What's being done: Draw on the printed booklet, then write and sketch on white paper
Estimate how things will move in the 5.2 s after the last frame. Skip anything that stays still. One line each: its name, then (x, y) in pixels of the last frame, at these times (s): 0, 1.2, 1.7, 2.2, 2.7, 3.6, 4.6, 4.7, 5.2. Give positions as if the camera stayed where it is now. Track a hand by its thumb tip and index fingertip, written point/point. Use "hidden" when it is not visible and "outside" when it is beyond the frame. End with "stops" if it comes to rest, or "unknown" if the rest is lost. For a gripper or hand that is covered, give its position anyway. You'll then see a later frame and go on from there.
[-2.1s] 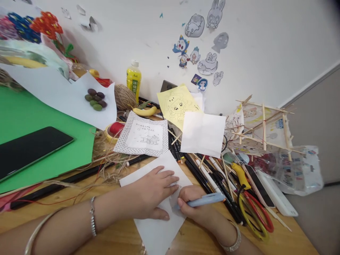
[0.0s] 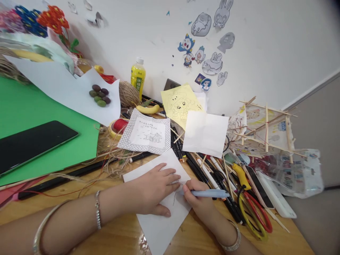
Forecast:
light blue pen: (206, 193) (208, 190) (208, 188) (206, 202) (207, 199) (208, 196) (208, 190) (208, 190) (223, 187)
right hand: (184, 185)/(189, 198) (189, 182)/(195, 194) (190, 182)/(196, 194) (182, 194)/(189, 207) (184, 192)/(192, 205) (186, 189)/(194, 200) (190, 182)/(197, 194) (189, 183)/(197, 194) (200, 176)/(202, 189)

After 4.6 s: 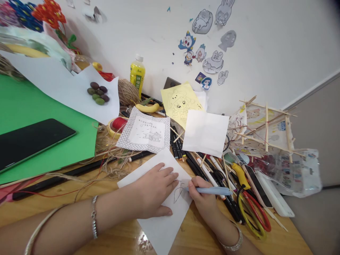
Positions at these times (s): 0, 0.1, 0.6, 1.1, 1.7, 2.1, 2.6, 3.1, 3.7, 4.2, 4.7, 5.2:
light blue pen: (208, 190) (208, 190) (223, 187) (217, 197) (209, 202) (207, 205) (208, 203) (207, 205) (205, 205) (206, 204) (206, 206) (208, 204)
white paper with writing and landscape sketch: (160, 197) (160, 197) (160, 197) (167, 198) stops
right hand: (189, 182)/(197, 194) (189, 182)/(197, 194) (200, 175)/(202, 189) (198, 180)/(199, 179) (186, 191)/(194, 206) (186, 192)/(192, 204) (188, 189)/(193, 203) (183, 196)/(191, 211) (182, 197)/(190, 209) (182, 195)/(191, 208) (183, 197)/(192, 208) (184, 193)/(193, 205)

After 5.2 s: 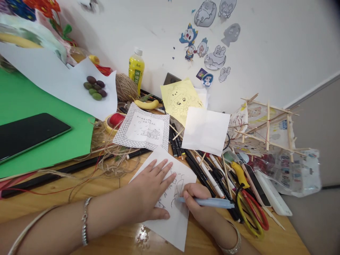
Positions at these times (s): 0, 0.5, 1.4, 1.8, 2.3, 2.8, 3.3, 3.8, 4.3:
right hand: (182, 192)/(191, 204) (183, 194)/(189, 210) (178, 200)/(189, 215) (181, 195)/(189, 210) (181, 195)/(188, 209) (180, 194)/(189, 208) (180, 195)/(189, 207) (181, 194)/(191, 206) (189, 186)/(193, 201)

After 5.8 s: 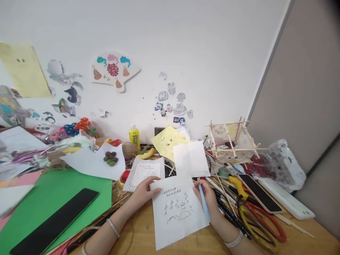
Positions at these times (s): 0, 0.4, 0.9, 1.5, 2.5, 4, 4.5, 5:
light blue pen: (204, 203) (208, 198) (204, 198) (195, 210) (199, 211) (199, 213) (205, 215) (198, 213)
white paper with writing and landscape sketch: (178, 209) (178, 196) (176, 198) (171, 216) (172, 214) (173, 220) (173, 226) (176, 229)
left hand: (161, 189)/(160, 181) (160, 184)/(156, 176) (156, 180)/(156, 179) (137, 173)/(134, 169) (158, 192)/(159, 187) (164, 198)/(166, 191) (179, 242)/(182, 208) (179, 246)/(183, 210)
right hand: (194, 187)/(195, 188) (197, 183)/(199, 184) (196, 188)/(196, 186) (191, 198)/(187, 197) (192, 195)/(188, 191) (192, 196)/(189, 193) (183, 212)/(182, 214) (181, 214)/(191, 223)

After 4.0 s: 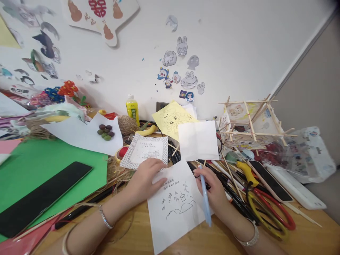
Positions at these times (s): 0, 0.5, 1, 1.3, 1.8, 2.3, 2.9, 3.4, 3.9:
light blue pen: (205, 198) (215, 203) (204, 197) (204, 198) (205, 199) (214, 188) (224, 181) (224, 186) (220, 187)
left hand: (166, 179)/(167, 172) (180, 224)/(184, 190) (179, 226)/(185, 192) (181, 226)/(186, 192) (181, 225)/(185, 191) (179, 225)/(184, 191) (163, 182)/(164, 173) (150, 172)/(151, 178) (157, 178)/(158, 180)
right hand: (198, 179)/(194, 176) (187, 196)/(187, 199) (183, 197)/(195, 206) (183, 198)/(194, 207) (184, 197)/(195, 207) (193, 182)/(200, 195) (204, 170)/(207, 180) (202, 174)/(204, 182) (199, 175)/(200, 181)

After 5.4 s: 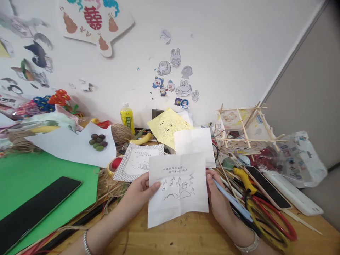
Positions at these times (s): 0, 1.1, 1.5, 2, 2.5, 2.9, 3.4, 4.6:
light blue pen: (231, 200) (226, 211) (226, 212) (226, 211) (213, 211) (210, 212) (209, 218) (208, 206)
white paper with writing and landscape sketch: (178, 188) (177, 184) (176, 183) (175, 184) (164, 183) (169, 189) (165, 193) (163, 193)
left hand: (162, 181)/(163, 178) (158, 176)/(159, 179) (159, 176)/(159, 181) (158, 175)/(158, 179) (145, 167)/(142, 166) (182, 230)/(187, 225) (191, 240)/(190, 228) (193, 248)/(194, 235)
right hand: (208, 174)/(203, 175) (204, 179)/(198, 182) (203, 180)/(198, 184) (204, 180)/(199, 183) (191, 193)/(192, 201) (193, 185)/(190, 187) (192, 188)/(186, 191) (187, 205)/(197, 213)

